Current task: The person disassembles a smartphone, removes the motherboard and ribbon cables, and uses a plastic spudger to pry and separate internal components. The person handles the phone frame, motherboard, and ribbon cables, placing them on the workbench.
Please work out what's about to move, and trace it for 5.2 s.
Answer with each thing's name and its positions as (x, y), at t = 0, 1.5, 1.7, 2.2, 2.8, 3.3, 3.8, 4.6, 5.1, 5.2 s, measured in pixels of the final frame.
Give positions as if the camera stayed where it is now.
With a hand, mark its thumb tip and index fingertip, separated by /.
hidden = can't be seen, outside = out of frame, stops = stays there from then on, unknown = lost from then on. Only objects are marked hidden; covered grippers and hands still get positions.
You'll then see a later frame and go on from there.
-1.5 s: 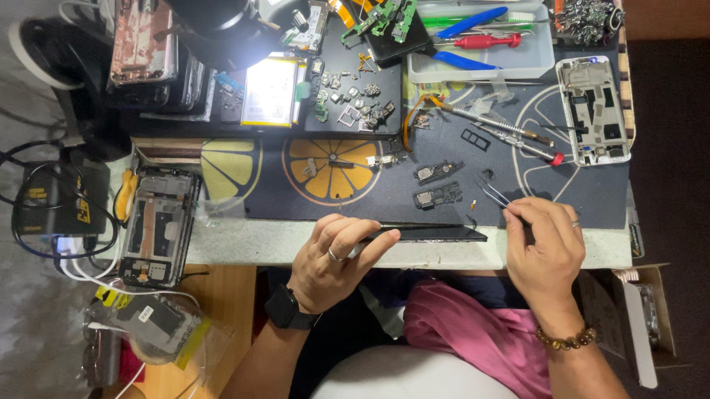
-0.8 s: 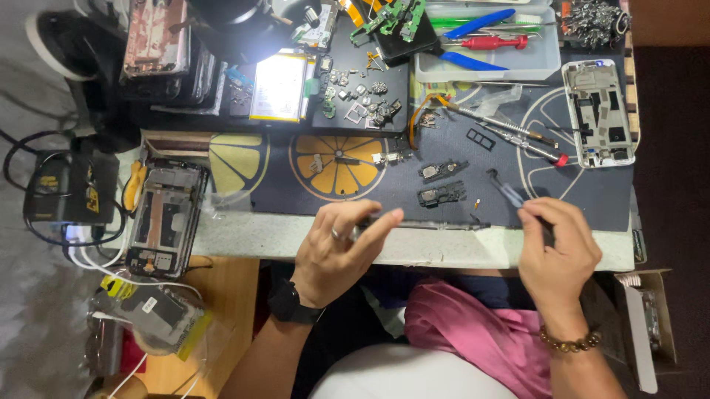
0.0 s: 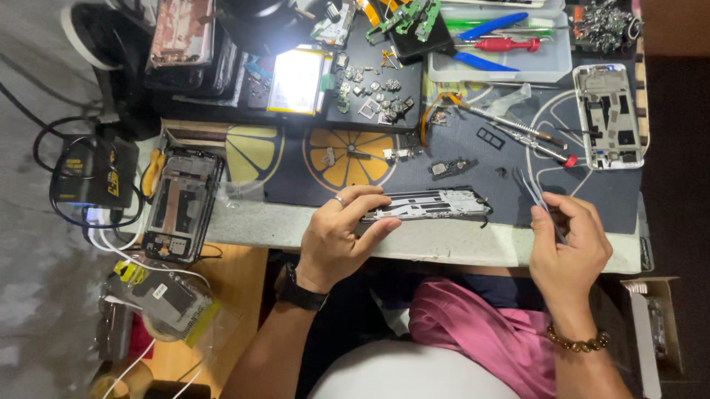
silver and black phone frame: (426, 206) (424, 203) (424, 204) (420, 219) (421, 229) (416, 246) (403, 210) (396, 203) stops
light blue curved tweezers: (537, 197) (534, 197) (533, 198) (532, 201) (499, 226) (474, 197) (488, 140) (448, 199) stops
wide black speaker module: (449, 190) (449, 190) (449, 190) (449, 190) (449, 190) (444, 196) (453, 150) stops
left hand: (397, 222)/(385, 200) (396, 218)/(385, 201) (396, 220)/(385, 202) (392, 249)/(388, 211) (433, 246)/(430, 202) (424, 286)/(420, 218) (411, 242)/(402, 180) (414, 233)/(411, 191) stops
right hand: (537, 207)/(547, 200) (540, 207)/(544, 196) (541, 207)/(545, 196) (534, 206)/(541, 199) (506, 236)/(510, 222) (457, 205)/(462, 182) (469, 154)/(479, 125) (457, 208)/(459, 197) stops

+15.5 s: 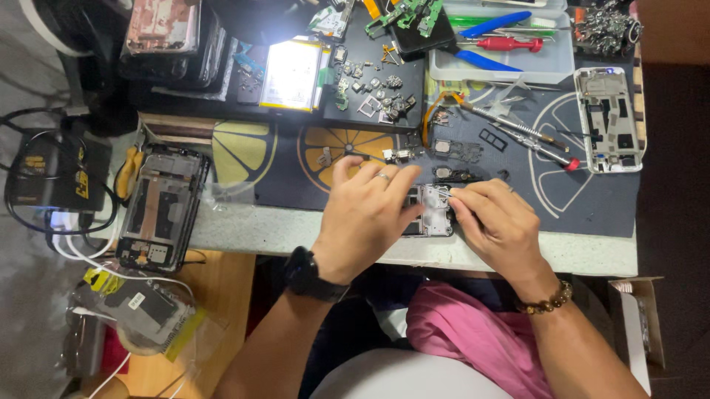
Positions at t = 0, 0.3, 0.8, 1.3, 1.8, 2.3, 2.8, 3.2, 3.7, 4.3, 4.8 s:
light blue curved tweezers: (453, 196) (458, 196) (466, 189) (460, 194) stops
tiny phone component with ribbon cable: hidden hidden hidden hidden hidden hidden hidden hidden hidden (414, 157) (406, 128)
left hand: (423, 210)/(415, 177) (425, 191)/(422, 184) (420, 187)/(421, 182) (419, 182)/(419, 182) (419, 180)/(418, 180) (415, 178)/(418, 177) (415, 175)/(414, 176) (414, 172)/(413, 173) (412, 170)/(412, 168) (406, 159)/(407, 158) (395, 132)/(404, 128)
right hand: (453, 200)/(456, 191) (457, 199)/(462, 189) (466, 192)/(474, 182) (460, 198)/(466, 190) (460, 197)/(465, 189) (458, 197)/(463, 189) (459, 196)/(464, 189) stops

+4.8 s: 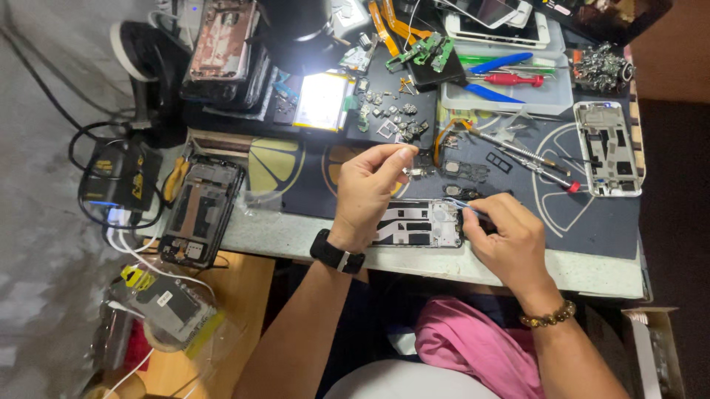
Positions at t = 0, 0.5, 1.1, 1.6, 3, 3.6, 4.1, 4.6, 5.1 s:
light blue curved tweezers: (466, 206) (496, 196) (467, 220) hidden (492, 203) (469, 125) (426, 77) (463, 114) (478, 223)
tiny phone component with ribbon cable: (417, 151) (444, 196) (440, 193) (438, 205) (442, 212) hidden hidden hidden hidden
left hand: (408, 154)/(416, 151) (427, 174)/(439, 170) (409, 182)/(437, 185) (428, 208)/(435, 206) (429, 210)/(436, 213) (401, 201)/(398, 185) (369, 189)/(364, 179) (382, 208)/(377, 198) (417, 250)/(411, 209)
right hand: (468, 211)/(474, 206) (463, 197)/(460, 194) (450, 205)/(456, 193) (460, 224)/(444, 203) (461, 213)/(455, 219) (438, 136)/(438, 141) (413, 88)/(422, 95) (463, 128)/(459, 133) (480, 231)/(483, 216)

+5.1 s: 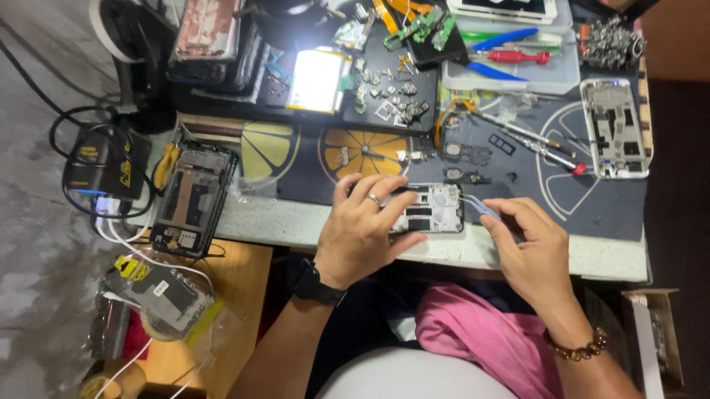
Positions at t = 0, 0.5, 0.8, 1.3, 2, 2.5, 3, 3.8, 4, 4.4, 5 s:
light blue curved tweezers: (484, 209) (466, 224) (461, 226) (455, 219) (454, 212) (454, 211) (452, 212) (448, 220) (450, 218) (462, 217) (457, 220)
left hand: (420, 238)/(414, 195) (419, 228)/(403, 189) (417, 229)/(403, 192) (414, 228)/(404, 192) (413, 229)/(403, 193) (412, 229)/(402, 194) (412, 231)/(403, 194) stops
right hand: (485, 217)/(489, 202) (472, 237)/(474, 221) (466, 236)/(466, 220) (462, 233)/(459, 214) (463, 224)/(459, 209) (466, 217)/(457, 204) (463, 217)/(456, 205) (465, 226)/(450, 210) (465, 227)/(452, 210) (462, 227)/(455, 208) (462, 224)/(458, 212)

